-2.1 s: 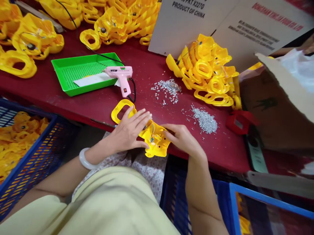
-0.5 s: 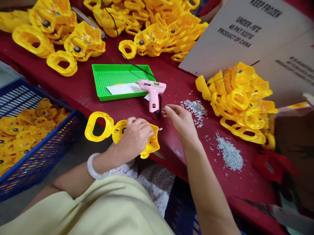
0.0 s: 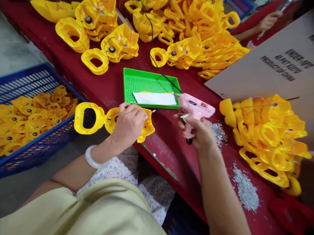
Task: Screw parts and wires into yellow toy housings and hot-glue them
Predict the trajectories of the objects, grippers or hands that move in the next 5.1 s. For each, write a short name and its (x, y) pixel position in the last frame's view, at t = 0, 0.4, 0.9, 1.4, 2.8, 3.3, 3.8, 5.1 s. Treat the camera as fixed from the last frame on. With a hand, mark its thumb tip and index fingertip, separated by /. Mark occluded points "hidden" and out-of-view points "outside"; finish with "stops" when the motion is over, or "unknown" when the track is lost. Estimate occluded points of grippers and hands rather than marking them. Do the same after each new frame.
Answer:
yellow toy housing: (114, 121) (112, 121) (112, 122) (112, 121) (123, 120) (122, 120) (123, 120) (126, 116)
pink hot glue gun: (195, 110) (182, 128) (178, 127) (178, 126) (179, 105) stops
left hand: (147, 116)/(144, 120) (144, 114)/(142, 119) (142, 115)/(141, 119) (143, 114)/(141, 120) (155, 122)/(154, 125) (156, 124)/(152, 126) (155, 123)/(151, 127) (155, 128)/(155, 131)
right hand: (184, 118)/(180, 115) (174, 138)/(170, 140) (169, 136)/(166, 141) (169, 135)/(169, 144) (187, 113)/(187, 115) (163, 126)/(163, 127) (161, 125)/(161, 128) (162, 124)/(160, 123)

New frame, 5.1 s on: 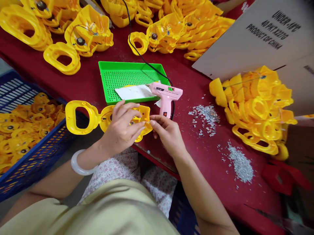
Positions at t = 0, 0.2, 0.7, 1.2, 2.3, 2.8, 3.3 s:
yellow toy housing: (109, 119) (109, 118) (109, 117) (110, 114) (118, 119) (124, 127) (123, 125)
left hand: (143, 126)/(144, 128) (143, 127)/(146, 127) (144, 130)/(148, 126) (147, 141)/(147, 124) (153, 147)/(154, 129) (147, 138)/(148, 130) (148, 129)/(146, 130)
right hand: (149, 121)/(148, 119) (150, 121)/(148, 118) (150, 121)/(145, 118) (149, 120)/(144, 119) (156, 135)/(151, 126) (159, 135)/(154, 129) (159, 136)/(155, 131)

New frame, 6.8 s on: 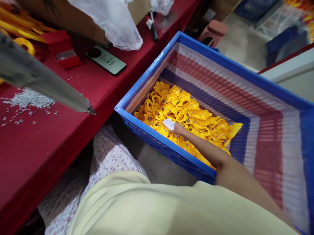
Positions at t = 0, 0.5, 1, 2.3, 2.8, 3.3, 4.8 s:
white power bank: (169, 124) (188, 112) (93, 130) (52, 145) (59, 149) stops
right hand: (170, 129)/(173, 126) (181, 134)/(199, 113) (73, 174)/(44, 146) (3, 176)/outside unknown

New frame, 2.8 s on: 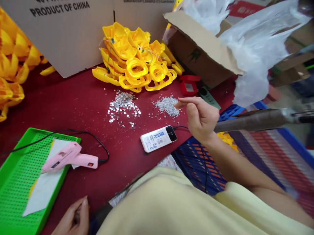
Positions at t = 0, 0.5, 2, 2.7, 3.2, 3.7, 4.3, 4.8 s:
right hand: (190, 106)/(180, 101) (121, 164)/(112, 170) outside outside unknown

